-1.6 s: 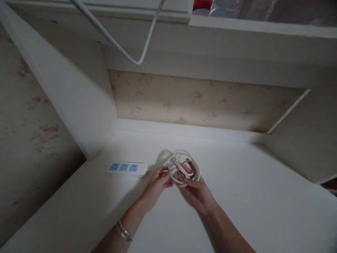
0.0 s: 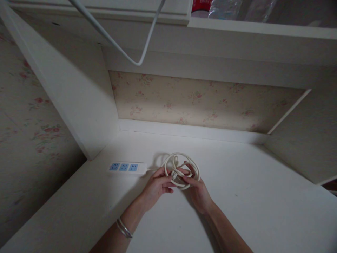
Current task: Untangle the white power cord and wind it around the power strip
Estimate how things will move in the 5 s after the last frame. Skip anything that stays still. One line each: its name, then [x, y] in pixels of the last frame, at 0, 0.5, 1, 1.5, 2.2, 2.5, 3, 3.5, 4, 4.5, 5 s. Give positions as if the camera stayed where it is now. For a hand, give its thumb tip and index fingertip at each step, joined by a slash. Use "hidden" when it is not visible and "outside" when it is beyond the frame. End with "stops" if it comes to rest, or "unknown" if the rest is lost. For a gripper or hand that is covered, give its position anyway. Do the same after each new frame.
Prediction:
white power cord with plug: [181, 171] [182, 171] [182, 171] [183, 171] [177, 165] stops
left hand: [173, 177]/[173, 174] [175, 176]/[176, 169] [176, 178]/[176, 170] [170, 187]/[176, 179] [169, 183]/[170, 171] [166, 177]/[167, 168] [160, 169]/[160, 166] [156, 163]/[160, 168] [163, 167]/[166, 171] stops
right hand: [185, 177]/[185, 164] [185, 177]/[185, 163] [188, 171]/[188, 162] [197, 165]/[196, 161] [194, 167]/[193, 167] [190, 170]/[188, 168] [187, 172]/[186, 170] [189, 169]/[187, 172] [191, 169]/[189, 172] [193, 168]/[197, 159] [191, 170]/[193, 166]

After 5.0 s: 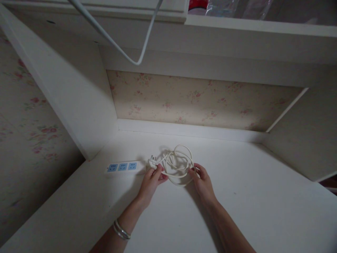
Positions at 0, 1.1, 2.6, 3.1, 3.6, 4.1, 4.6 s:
left hand: [162, 165]/[163, 171] [171, 171]/[173, 176] [176, 181]/[177, 182] [170, 173]/[169, 179] [172, 178]/[172, 179] [166, 173]/[169, 169] [163, 169]/[167, 174]
right hand: [190, 169]/[192, 165] [179, 181]/[172, 179] [186, 174]/[183, 171] [195, 167]/[192, 162] [203, 165]/[204, 158] [203, 167]/[203, 159] [199, 168]/[201, 159]

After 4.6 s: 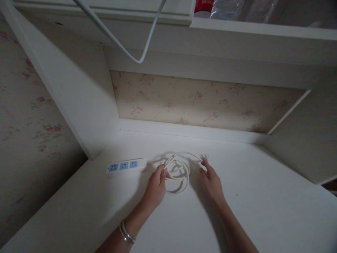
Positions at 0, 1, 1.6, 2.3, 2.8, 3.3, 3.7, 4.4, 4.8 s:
white power cord with plug: [177, 169] [177, 167] [179, 170] [180, 173] [177, 175] [180, 176] [180, 176] [182, 179] [182, 181]
left hand: [165, 169]/[169, 174] [169, 171]/[173, 170] [174, 177]/[178, 172] [176, 177]/[180, 173] [161, 165]/[164, 169] [159, 162]/[161, 167] [159, 161]/[161, 168] [160, 164]/[162, 168] [162, 165]/[164, 169]
right hand: [202, 168]/[203, 160] [179, 175]/[173, 170] [177, 180]/[177, 168] [185, 170]/[177, 171] [178, 186]/[180, 202] [214, 173]/[203, 168] [218, 178]/[208, 193] [209, 175]/[188, 171] [211, 170]/[193, 171]

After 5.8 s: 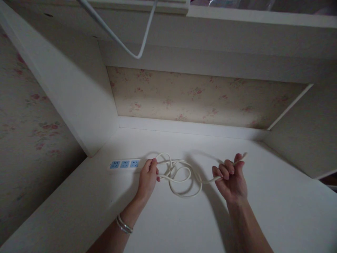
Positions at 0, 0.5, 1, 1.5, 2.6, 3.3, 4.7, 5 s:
white power cord with plug: [182, 177] [182, 176] [181, 177] [179, 176] [178, 171] [180, 174] [180, 175] [177, 169]
left hand: [157, 160]/[159, 167] [162, 164]/[165, 170] [164, 166]/[166, 172] [159, 162]/[163, 169] [184, 194]/[185, 192] [180, 183]/[184, 179] [180, 178]/[182, 181] [174, 174]/[176, 176]
right hand: [241, 160]/[239, 155] [222, 158]/[223, 152] [196, 167]/[195, 173] [195, 166]/[194, 172] [195, 162]/[191, 166] [200, 161]/[195, 164] [189, 166]/[185, 162] [186, 168]/[180, 165]

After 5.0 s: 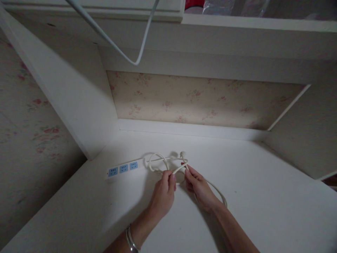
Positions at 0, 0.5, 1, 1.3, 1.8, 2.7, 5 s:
white power cord with plug: [176, 171] [174, 170] [178, 169] [178, 173] [175, 171] [178, 168] [189, 177]
white power strip with blue sockets: [125, 169] [125, 169] [125, 169] [125, 169] [125, 169] [122, 166] [96, 165]
left hand: [174, 176]/[175, 178] [163, 167]/[166, 173] [174, 175]/[176, 182] [187, 197]/[190, 204] [178, 189]/[177, 190] [142, 169]/[148, 159] outside
right hand: [186, 170]/[179, 167] [194, 174]/[190, 179] [217, 159]/[212, 157] [211, 160]/[211, 158] [203, 165]/[203, 162] [199, 180]/[194, 170] [137, 206]/[131, 193]

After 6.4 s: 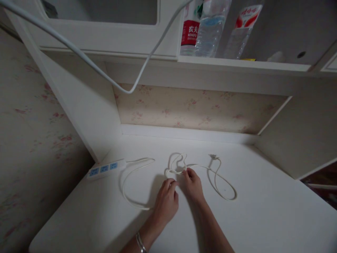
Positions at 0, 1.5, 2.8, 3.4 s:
white power cord with plug: [177, 170] [177, 174] [178, 178] [175, 177]
left hand: [172, 191]/[180, 183] [171, 177]/[170, 187] [171, 184]/[173, 186] [172, 180]/[182, 192]
right hand: [185, 170]/[183, 171] [191, 170]/[188, 170] [201, 169]/[200, 167] [190, 170]/[186, 169]

